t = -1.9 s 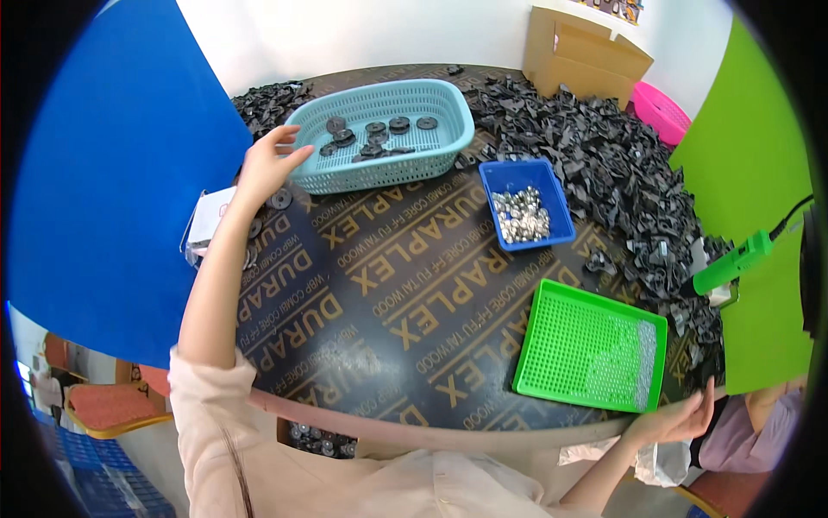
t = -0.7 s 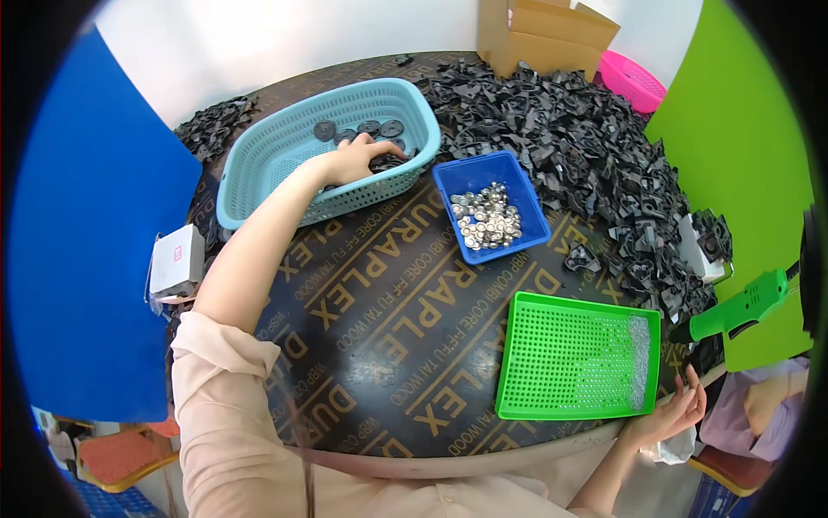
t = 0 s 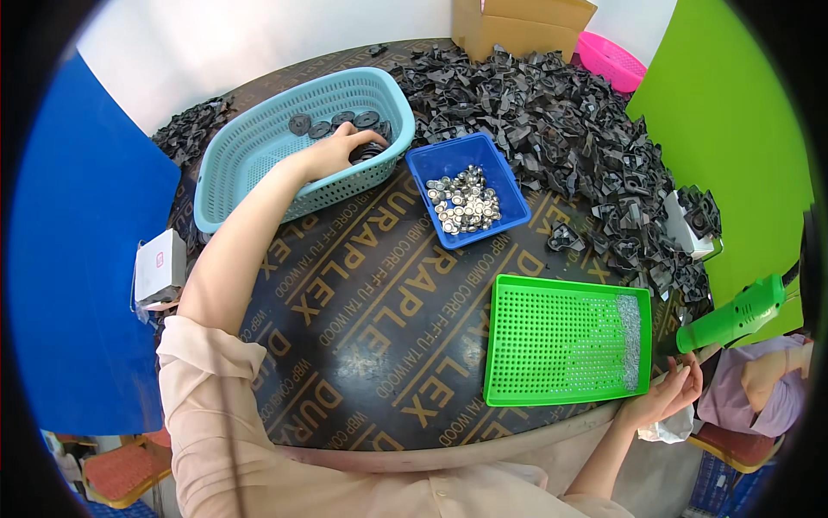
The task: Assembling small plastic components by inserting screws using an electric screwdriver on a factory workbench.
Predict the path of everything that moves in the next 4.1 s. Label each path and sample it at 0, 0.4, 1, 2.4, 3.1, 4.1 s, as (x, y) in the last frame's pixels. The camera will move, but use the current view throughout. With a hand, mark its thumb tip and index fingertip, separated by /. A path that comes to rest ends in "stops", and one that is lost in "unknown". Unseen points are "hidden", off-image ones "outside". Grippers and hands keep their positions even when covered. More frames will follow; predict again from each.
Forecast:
bunch of black plastic discs: (367, 150) (366, 150) (364, 151) (416, 365) (427, 344) (421, 339)
left hand: (370, 170)/(379, 146) (371, 171)/(380, 149) (368, 174)/(378, 150) (411, 380)/(432, 349) (422, 361)/(439, 308) (407, 411)/(422, 365)

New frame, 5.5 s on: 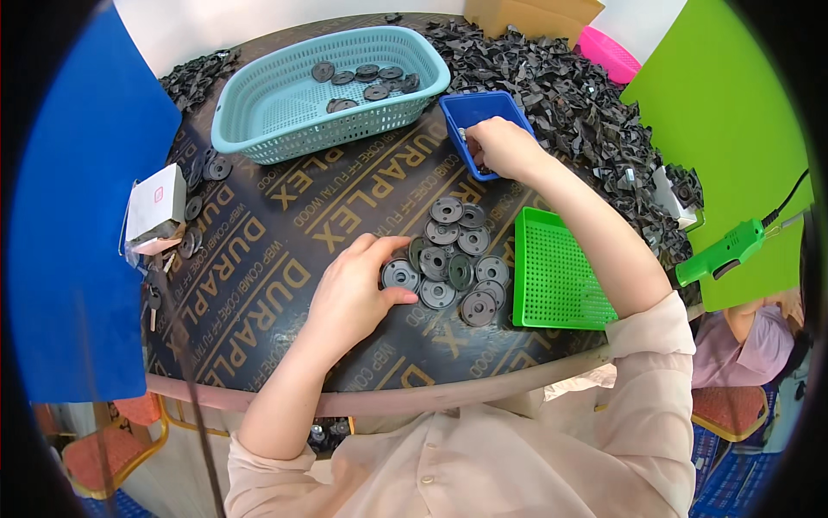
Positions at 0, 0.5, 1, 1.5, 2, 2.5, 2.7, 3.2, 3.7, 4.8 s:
black plastic disc: (400, 277) (397, 264) (435, 276) (447, 290) (466, 296) (462, 316) (471, 330) (477, 340) (473, 345) (324, 269)
small silver metal insert: hidden (478, 136) (472, 189) (457, 293) (465, 296) (461, 316) (470, 330) hidden hidden hidden
black plastic winged knob: (569, 190) (569, 190) (569, 190) (569, 190) (564, 186) (594, 237) (554, 301) (484, 336) (476, 342) hidden
left hand: (409, 299)/(405, 239) (402, 278)/(399, 237) (416, 253)/(430, 267) (432, 289)/(443, 279) (442, 282)/(450, 292) (447, 293)/(456, 306) (447, 296)/(465, 320) (438, 302)/(475, 323) (441, 319)/(472, 327) (330, 296)/(341, 262)
right hand: (478, 158)/(474, 154) (491, 144)/(479, 135) (480, 230)/(471, 220) (455, 301)/(448, 285) (579, 188)/(562, 180) (593, 247)/(598, 210) (553, 323)/(565, 284) (494, 347)/(499, 322) (487, 354)/(491, 326) (479, 164)/(473, 151)

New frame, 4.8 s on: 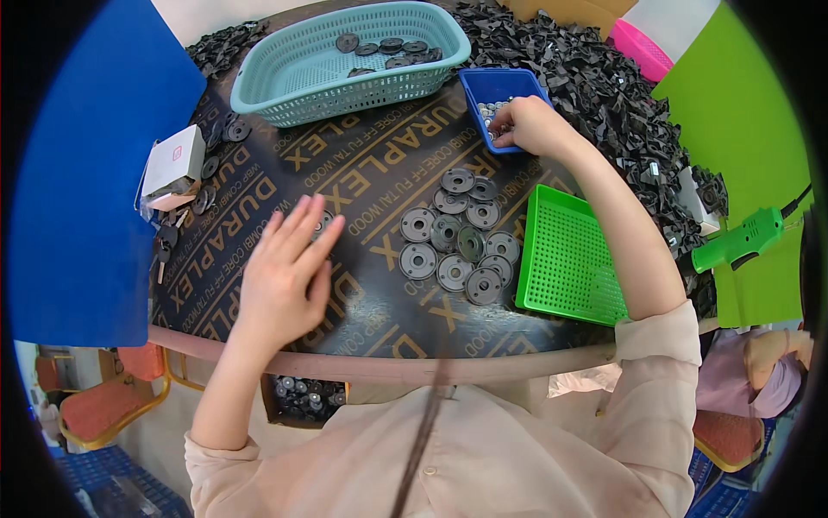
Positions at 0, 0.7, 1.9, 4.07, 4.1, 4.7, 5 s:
black plastic disc: (418, 262) (450, 280) (437, 308) (454, 326) (454, 325) (463, 323) (462, 328)
small silver metal insert: hidden (457, 280) (438, 310) hidden hidden hidden hidden
black plastic winged knob: hidden hidden (618, 169) (467, 327) (466, 326) (477, 325) (469, 327)
left hand: (328, 257)/(342, 224) (416, 276)/(435, 272) (411, 292)/(435, 296) (439, 313)/(463, 306) stops
right hand: (497, 140)/(491, 127) (476, 273)/(481, 260) (624, 180)/(617, 162) (478, 340)/(486, 309) (478, 339)/(486, 308) (487, 345)/(500, 303) (481, 338)/(486, 308)

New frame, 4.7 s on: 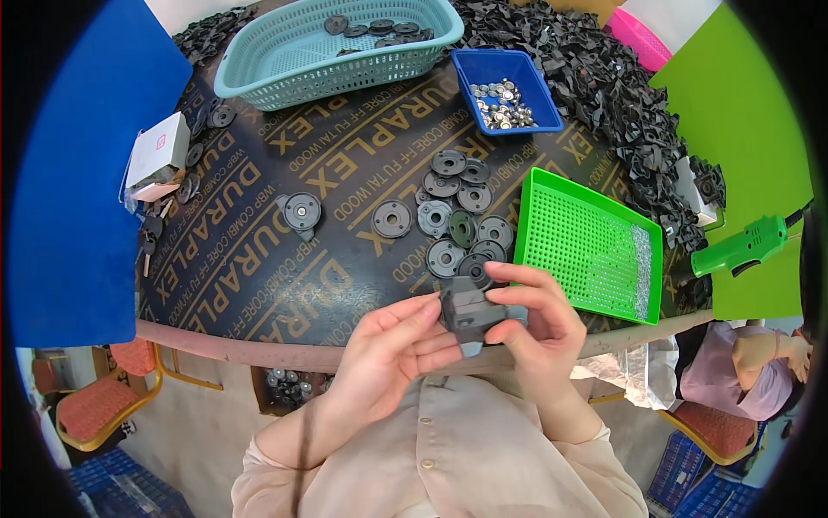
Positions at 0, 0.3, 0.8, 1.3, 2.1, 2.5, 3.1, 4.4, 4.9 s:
black plastic disc: (457, 311) (455, 317) (402, 316) (289, 252) (282, 254) stops
black plastic disc: (392, 219) (392, 219) (392, 219) (392, 219) (439, 280) (462, 294) (443, 309) (428, 303) (464, 320)
small silver metal insert: hidden hidden hidden hidden hidden (468, 293) (442, 310) (429, 303) hidden
black plastic winged knob: (471, 313) (462, 315) (407, 317) (294, 258) (282, 264) stops
black plastic winged knob: hidden hidden hidden hidden hidden hidden (625, 142) (485, 318) (475, 318)
left hand: (427, 303)/(457, 294) (428, 304)/(460, 299) (390, 329)/(393, 300) (293, 290)/(310, 250) (410, 260)/(428, 271) (437, 297)/(459, 284) (412, 296)/(439, 299) (398, 288)/(427, 291) (434, 288)/(471, 307)
right hand: (481, 334)/(496, 291) (475, 327)/(480, 296) (492, 325)/(500, 280) (491, 125)/(484, 105) (487, 208)/(485, 193) (483, 306)/(479, 291) (628, 152)/(629, 143) (496, 342)/(509, 318) (505, 329)/(508, 300)

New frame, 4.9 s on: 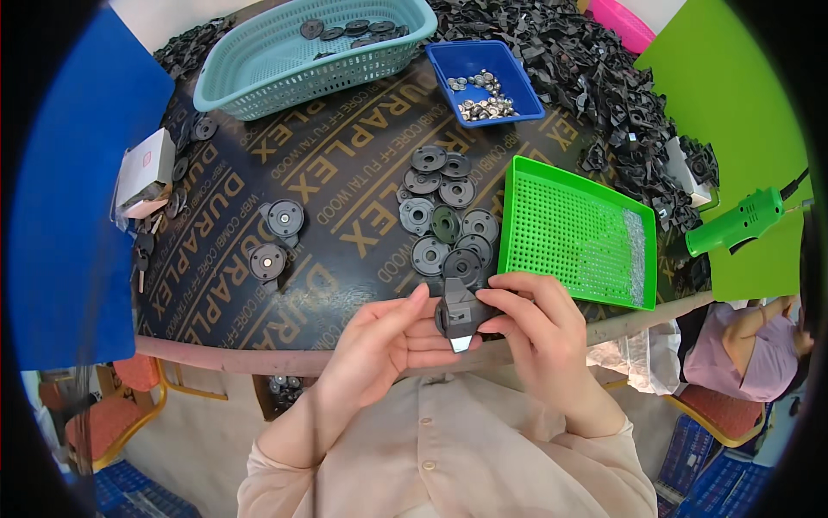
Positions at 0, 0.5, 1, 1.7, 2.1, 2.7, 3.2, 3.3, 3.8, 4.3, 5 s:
black plastic disc: (450, 317) (456, 322) (363, 285) (308, 252) stops
black plastic disc: (431, 255) (431, 255) (431, 255) (429, 256) (414, 274) (448, 289) (436, 300) (432, 300) (389, 298) (416, 305) (468, 324)
small silver metal insert: hidden hidden hidden hidden hidden (453, 291) (436, 300) (432, 300) (389, 297) (416, 305) hidden
black plastic winged knob: (461, 315) (464, 322) (366, 291) (312, 262) stops
black plastic winged knob: (593, 158) (593, 158) (593, 158) (593, 158) (593, 158) (593, 158) (595, 142) (601, 133) (485, 320) (497, 318) (477, 322)
left hand: (418, 286)/(458, 304) (431, 293)/(471, 307) (362, 309)/(367, 278) (414, 293)/(429, 260) (381, 268)/(400, 269) (410, 289)/(425, 287) (397, 295)/(416, 297) (388, 296)/(409, 296) (351, 296)/(373, 297) (376, 302)/(393, 304) (442, 315)/(462, 317)
right hand: (494, 324)/(494, 294) (496, 327)/(495, 302) (520, 228)/(527, 184) (467, 108)/(472, 102) (492, 113)/(491, 109) (468, 294)/(471, 280) (594, 156)/(592, 123) (597, 156)/(597, 125) (497, 346)/(485, 328) (512, 341)/(522, 320) (505, 339)/(499, 320)

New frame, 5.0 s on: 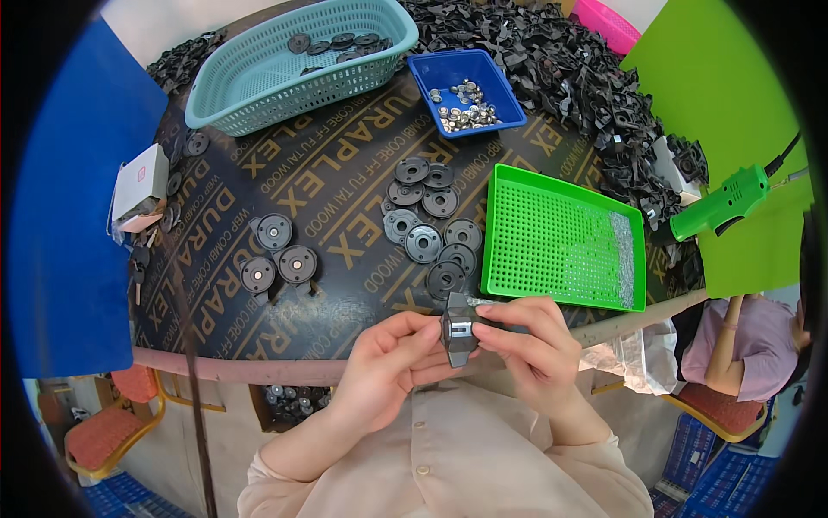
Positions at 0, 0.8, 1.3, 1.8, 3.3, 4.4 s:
black plastic disc: (452, 330) (328, 196) (326, 207) stops
black plastic disc: (423, 243) (423, 243) (422, 250) (413, 290) (407, 298) (440, 291)
small silver metal insert: hidden hidden hidden hidden (467, 109) (444, 288)
black plastic winged knob: (461, 329) (329, 203) (324, 216) stops
left hand: (426, 322)/(446, 324) (317, 221)/(324, 203) (416, 253)/(422, 227) (400, 314)/(401, 293) (379, 304)/(394, 287) (412, 301)/(418, 286)
right hand: (490, 344)/(482, 326) (459, 124)/(457, 112) (454, 107)/(454, 96) (491, 116)/(491, 112) (471, 104)/(470, 109) (471, 299)/(456, 283)

